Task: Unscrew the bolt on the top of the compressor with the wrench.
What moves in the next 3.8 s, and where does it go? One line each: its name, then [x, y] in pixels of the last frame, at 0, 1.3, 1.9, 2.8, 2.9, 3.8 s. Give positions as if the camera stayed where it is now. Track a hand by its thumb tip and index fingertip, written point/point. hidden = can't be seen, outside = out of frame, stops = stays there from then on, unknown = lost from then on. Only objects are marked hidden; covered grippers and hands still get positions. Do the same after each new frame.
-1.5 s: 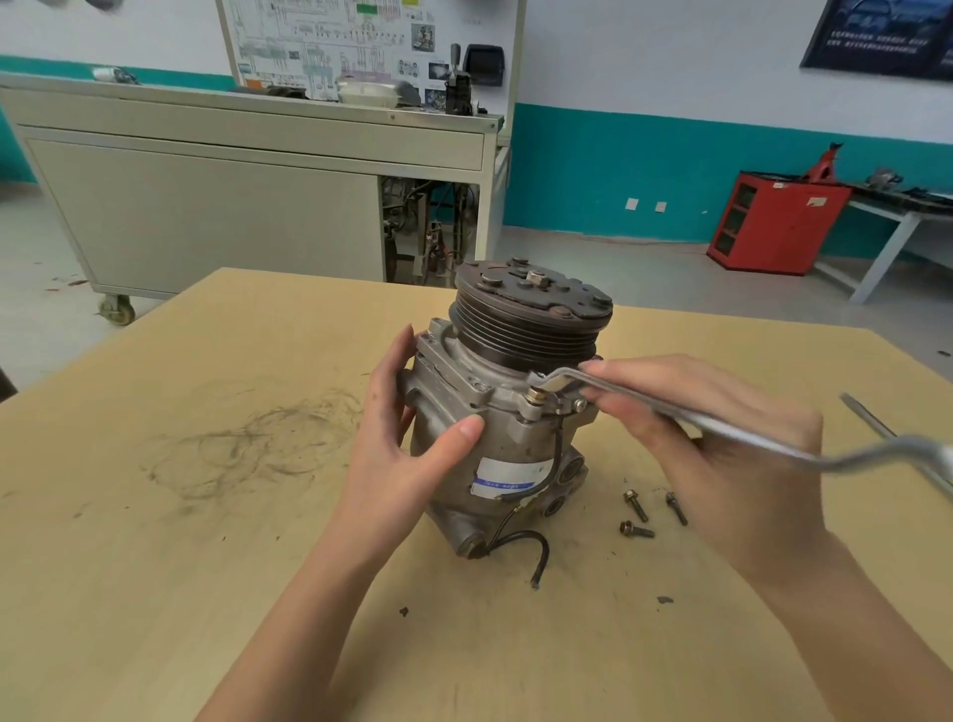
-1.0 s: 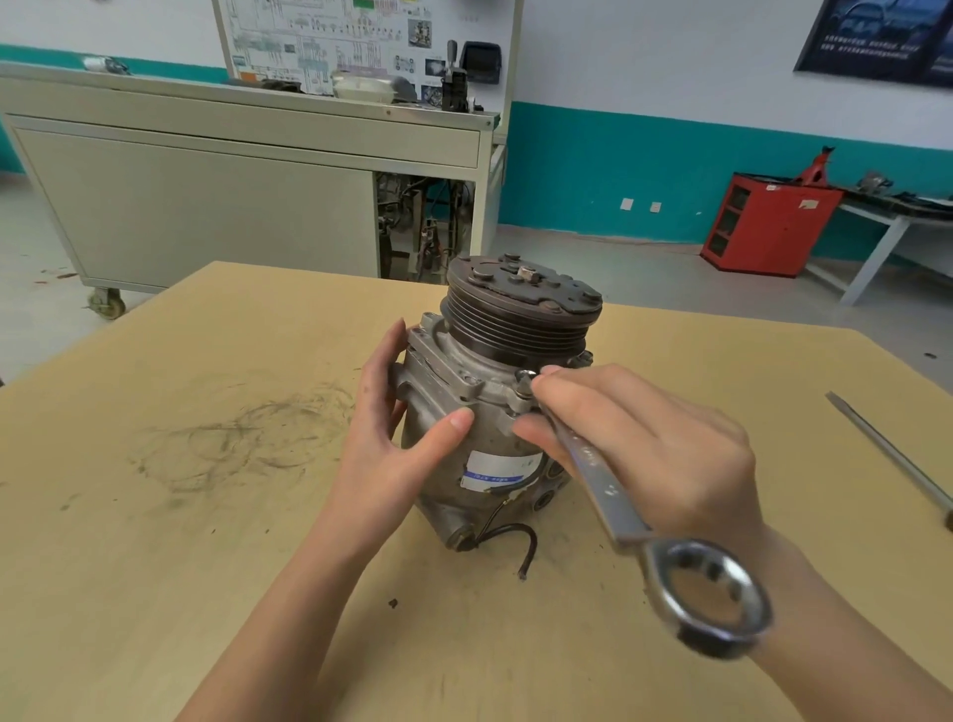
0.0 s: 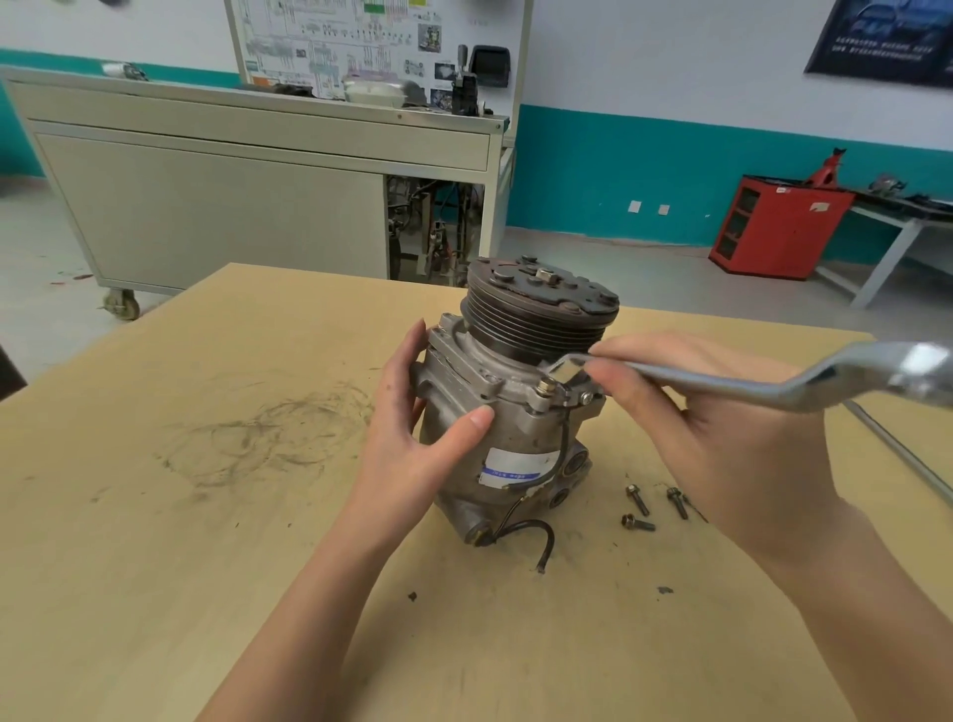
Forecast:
silver offset ring wrench: [715, 386] [689, 429] [708, 381] [690, 471] [722, 441] [659, 470]
right hand: [610, 356]/[595, 352] [586, 380]/[561, 398] [640, 351]/[613, 352] [588, 406]/[580, 386] [622, 394]/[586, 386] [565, 404]/[571, 380]

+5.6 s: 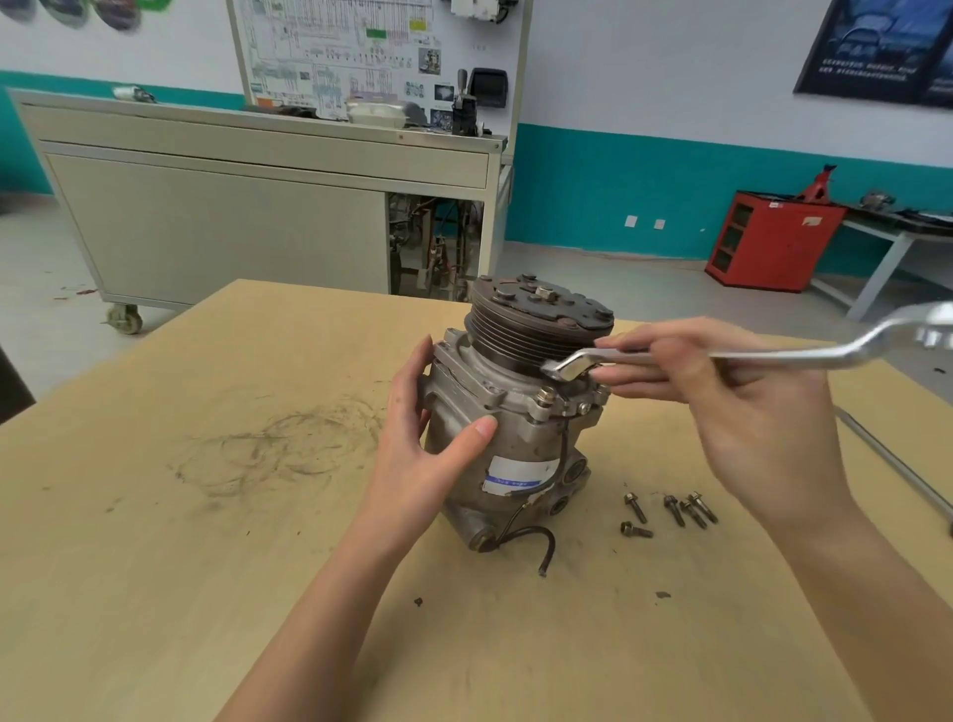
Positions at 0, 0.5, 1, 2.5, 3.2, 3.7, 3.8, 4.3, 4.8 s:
silver offset ring wrench: [737, 357] [656, 462] [719, 447] [719, 396] [665, 385] [687, 428] [653, 465] [646, 362] [638, 484]
right hand: [656, 321]/[610, 337] [571, 413]/[576, 393] [624, 393]/[584, 412] [642, 360]/[609, 358] [635, 366]/[626, 374] [597, 392]/[583, 376] [579, 418]/[573, 398] [644, 331]/[612, 354] [573, 427]/[570, 405]

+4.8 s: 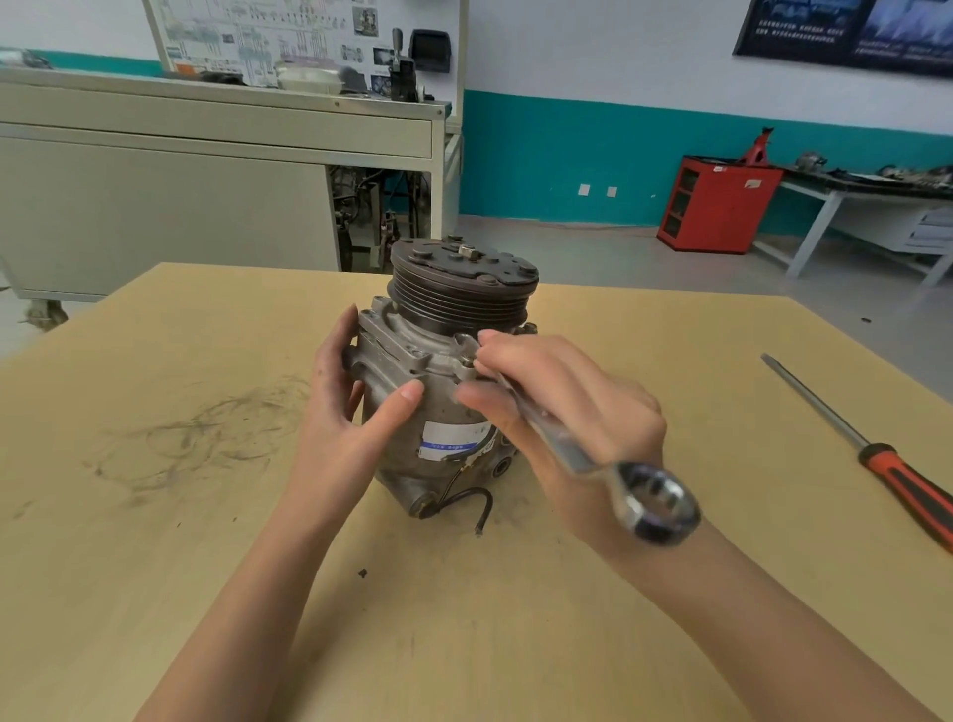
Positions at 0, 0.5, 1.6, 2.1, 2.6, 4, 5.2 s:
silver offset ring wrench: [551, 432] [568, 319] [626, 290] [591, 428] [640, 291] [567, 422] [519, 355]
right hand: [479, 378]/[488, 360] [574, 291]/[542, 309] [626, 255]/[574, 283] [498, 370]/[492, 373] [624, 255]/[569, 284] [479, 377]/[491, 360] [457, 342]/[473, 333]

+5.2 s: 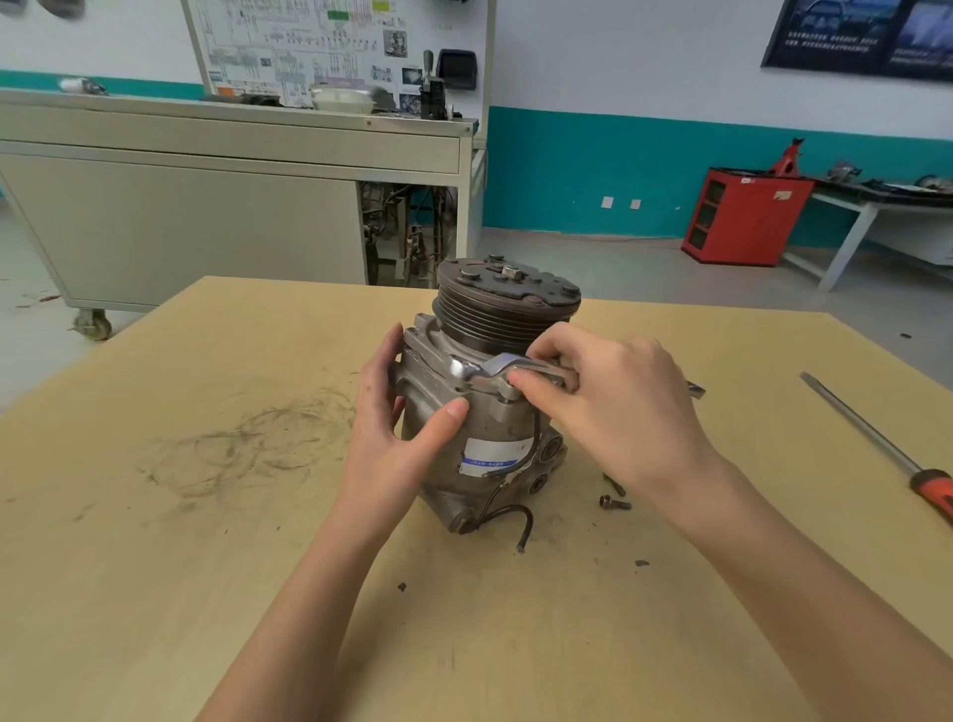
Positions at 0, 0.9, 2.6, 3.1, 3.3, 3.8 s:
silver offset ring wrench: [563, 375] [676, 386] [603, 406] [660, 309] [714, 263] [547, 428]
right hand: [502, 362]/[516, 353] [596, 347]/[556, 351] [529, 399]/[513, 367] [671, 283]/[613, 308] [625, 263]/[595, 277] [492, 390]/[521, 372]

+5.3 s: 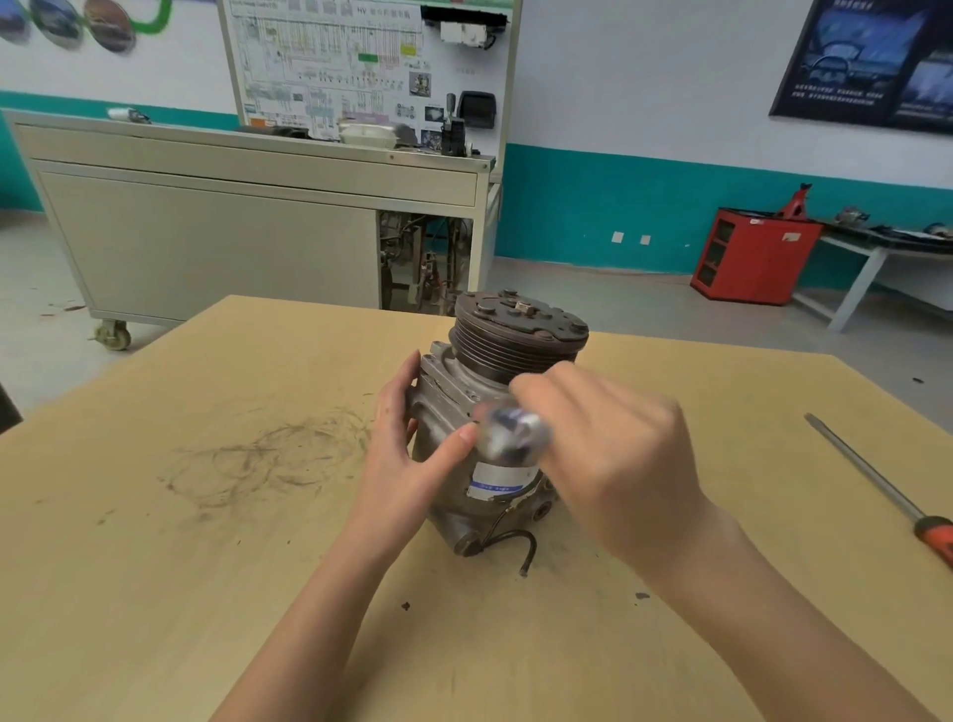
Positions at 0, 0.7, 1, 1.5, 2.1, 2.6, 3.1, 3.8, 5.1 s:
silver offset ring wrench: [514, 429] [771, 305] [547, 389] [693, 366] [666, 464] [726, 413] [590, 558] [435, 520] [414, 488]
brass-coloured hex bolt: hidden [528, 402] [528, 402] [640, 412] [633, 523] stops
brass-coloured hex bolt: [580, 396] [580, 396] [580, 396] [580, 396] [580, 396] [580, 396] [580, 396] [511, 423] [510, 423]
left hand: [483, 434]/[429, 344] [476, 430]/[424, 346] [478, 434]/[425, 348] [476, 428]/[424, 348] [406, 376]/[391, 329] [494, 448]/[441, 321] [490, 443]/[440, 335] [477, 428]/[442, 338] [462, 424]/[442, 331]
right hand: [499, 378]/[534, 407] [748, 269]/[690, 307] [505, 399]/[532, 389] [637, 388]/[645, 409] [647, 469]/[654, 499] [722, 398]/[677, 403] [554, 473]/[549, 449] [461, 464]/[471, 452] [445, 449]/[457, 440]

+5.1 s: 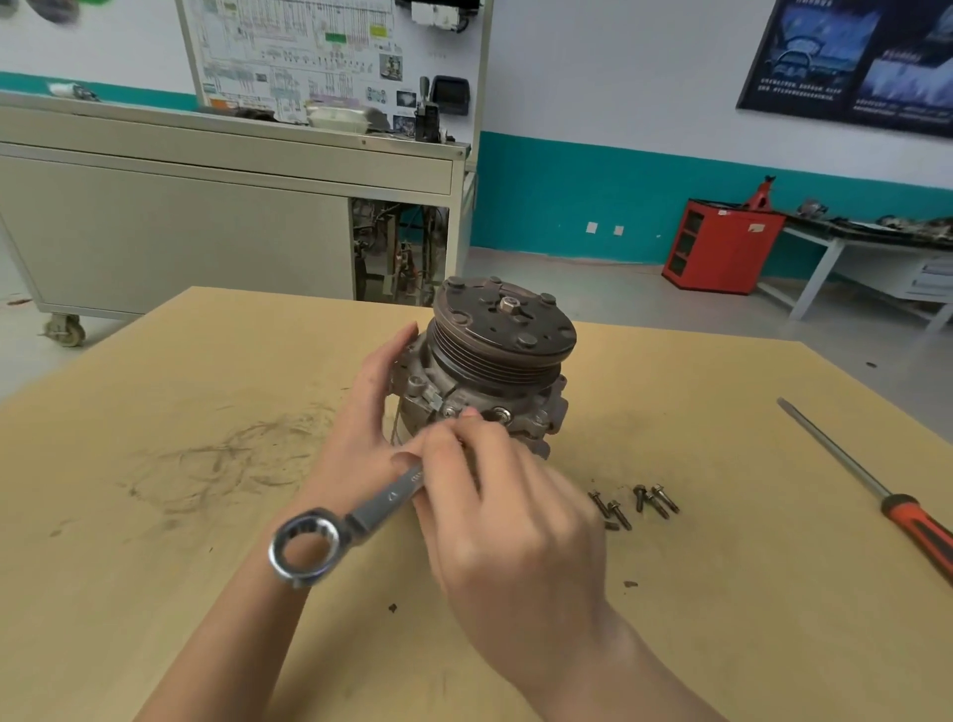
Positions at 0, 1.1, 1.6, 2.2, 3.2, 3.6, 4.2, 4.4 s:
silver offset ring wrench: [402, 488] [568, 421] [445, 521] [674, 409] [619, 414] [695, 374] [463, 491] [458, 504]
left hand: [450, 419]/[425, 321] [459, 405]/[417, 318] [460, 403]/[420, 325] [458, 398]/[413, 321] [455, 398]/[412, 324] [458, 399]/[414, 323] stops
right hand: [434, 446]/[446, 436] [509, 395]/[520, 408] [441, 453]/[467, 437] [586, 397]/[567, 392] [592, 405]/[565, 405] [602, 360]/[570, 378] [474, 423]/[502, 453] [471, 433]/[506, 459]

